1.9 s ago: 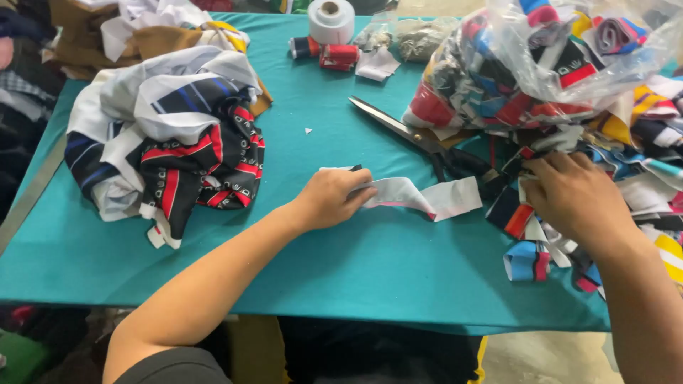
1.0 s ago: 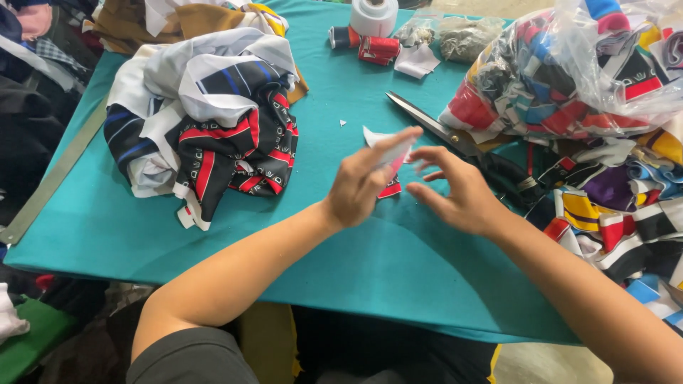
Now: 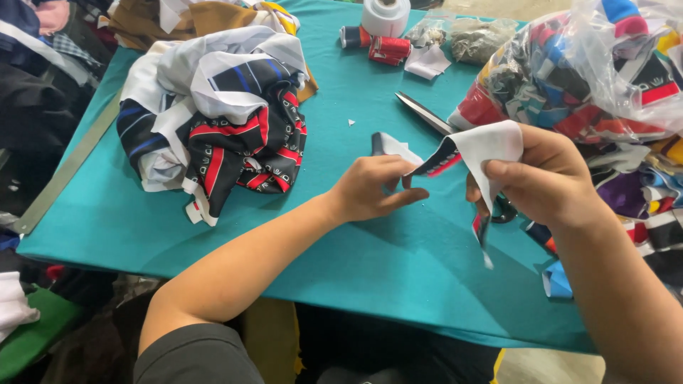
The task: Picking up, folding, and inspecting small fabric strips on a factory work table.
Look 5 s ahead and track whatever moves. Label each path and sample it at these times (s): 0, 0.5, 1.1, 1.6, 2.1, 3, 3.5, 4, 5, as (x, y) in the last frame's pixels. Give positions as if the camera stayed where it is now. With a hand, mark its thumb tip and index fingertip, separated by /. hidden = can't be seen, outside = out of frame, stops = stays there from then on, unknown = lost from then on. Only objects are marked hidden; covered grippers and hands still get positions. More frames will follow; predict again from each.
black and red patterned fabric strip with white back: (464, 149) (435, 158) (414, 186) (402, 172) (390, 164) (390, 151) (386, 151) (383, 147) (403, 181)
left hand: (425, 196)/(410, 183) (414, 168)/(391, 183) (411, 157)/(384, 178) (384, 148)/(376, 174) (345, 114)/(361, 131) (354, 108)/(360, 111) (350, 110)/(355, 107) (340, 107)/(345, 104) (408, 174)/(406, 171)
right hand: (493, 171)/(472, 155) (438, 180)/(426, 158) (405, 188)/(397, 152) (398, 187)/(406, 193) (407, 193)/(419, 201) (406, 188)/(406, 184) (412, 186)/(414, 188) (415, 181)/(406, 183) (417, 179)/(415, 179)

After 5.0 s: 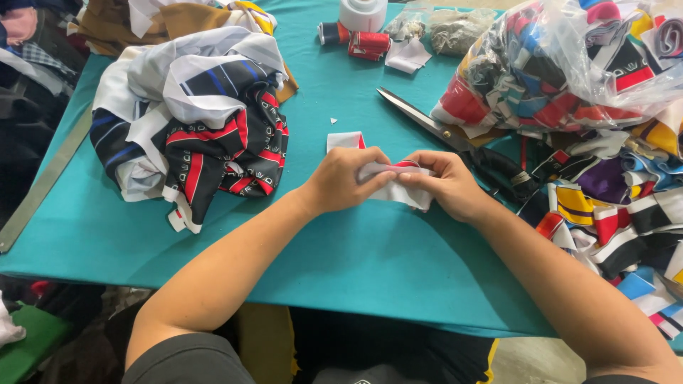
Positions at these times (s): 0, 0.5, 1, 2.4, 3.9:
left hand: (391, 172)/(389, 169) (391, 172)/(394, 163) (404, 183)/(407, 158) (383, 162)/(386, 165) (389, 168)/(388, 164)
right hand: (400, 177)/(398, 177) (398, 175)/(396, 176) (401, 170)/(399, 177) (412, 158)/(401, 149) (406, 158)/(400, 162)

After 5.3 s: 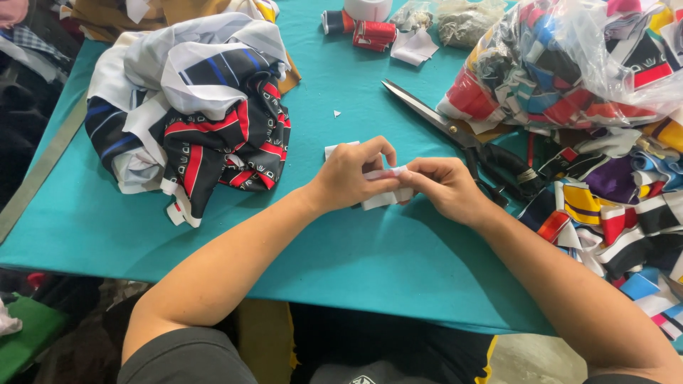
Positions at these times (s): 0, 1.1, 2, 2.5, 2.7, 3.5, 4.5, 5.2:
black and red patterned fabric strip with white back: (382, 187) (436, 156) (430, 144) (421, 153) (415, 158) (398, 161) (344, 174) (361, 162)
left hand: (402, 181)/(389, 164) (365, 174)/(352, 170) (349, 138)/(335, 142) (343, 157)/(342, 145) (338, 162)/(341, 163) (334, 154)/(338, 147) (336, 157)/(339, 154) (330, 152)/(331, 149)
right hand: (394, 173)/(393, 188) (526, 132)/(520, 133) (520, 132)/(516, 133) (509, 135)/(508, 133) (501, 135)/(498, 136) (454, 124)/(451, 127) (336, 153)/(327, 154) (386, 151)/(365, 130)

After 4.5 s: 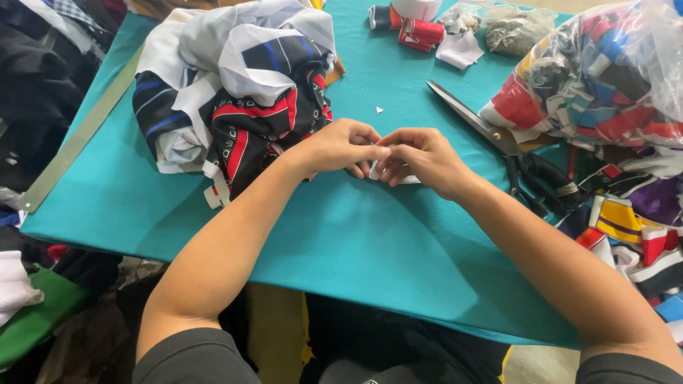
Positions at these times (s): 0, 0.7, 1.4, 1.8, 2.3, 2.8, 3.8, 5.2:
black and red patterned fabric strip with white back: (391, 173) (404, 163) (411, 165) (436, 165) (436, 166) (431, 168) (433, 168) (433, 122)
left hand: (386, 155)/(385, 153) (374, 150)/(374, 146) (401, 155)/(405, 153) (401, 154)/(405, 153) (401, 155)/(408, 148) (395, 154)/(396, 134) (406, 148)/(406, 147) (274, 104)/(280, 72)
right hand: (385, 151)/(374, 151) (440, 154)/(424, 131) (407, 180)/(412, 165) (452, 172)/(449, 161) (462, 168)/(463, 157) (452, 173)/(453, 156) (462, 158)/(471, 143) (574, 173)/(568, 170)

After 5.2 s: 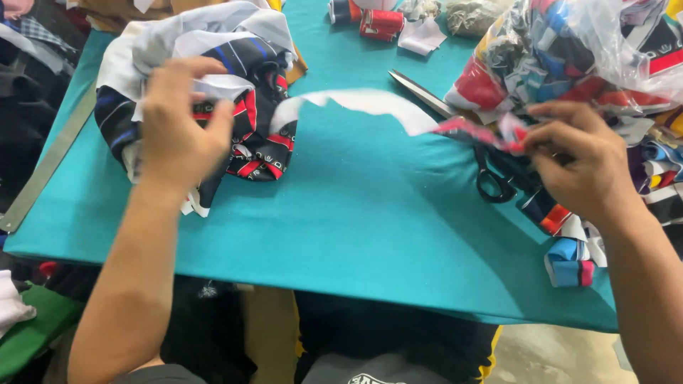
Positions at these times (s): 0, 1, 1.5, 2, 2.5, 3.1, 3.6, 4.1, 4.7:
black and red patterned fabric strip with white back: (395, 109) (453, 171) (467, 159) (465, 159) (433, 159) (367, 157) (370, 156) (370, 155) (384, 137)
left hand: (222, 103)/(222, 70) (387, 173)/(392, 158) (327, 155)/(333, 143) (341, 146)/(349, 133) (333, 134)/(342, 143) (348, 121)/(344, 147) (344, 142)/(339, 140) (343, 129)/(336, 140) (331, 110)/(306, 124)
right hand: (535, 149)/(528, 146) (580, 151)/(555, 141) (573, 135)/(597, 118) (576, 139)/(583, 135) (498, 131)/(491, 130) (348, 127)/(343, 135) (347, 159)/(353, 134) (394, 167)/(389, 161) (460, 168)/(454, 159)

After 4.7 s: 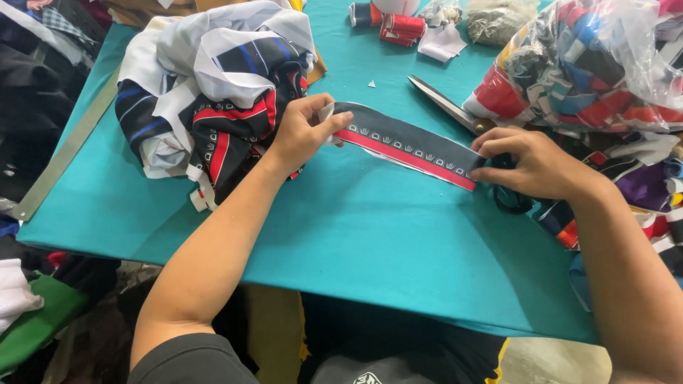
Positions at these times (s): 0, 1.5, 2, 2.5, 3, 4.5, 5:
black and red patterned fabric strip with white back: (403, 145) (425, 141) (425, 141) (427, 145) stops
left hand: (351, 116)/(326, 129) (357, 131)/(362, 126) (347, 130)/(349, 135) (351, 141)/(358, 139) (353, 136)/(354, 136) (355, 137)/(349, 143) (356, 140)/(343, 146)
right hand: (478, 178)/(472, 169) (495, 139)/(509, 139) (496, 134)/(491, 129) (495, 135)/(497, 135) (501, 130)/(501, 132) (506, 130)/(502, 132) (507, 136)/(504, 133)

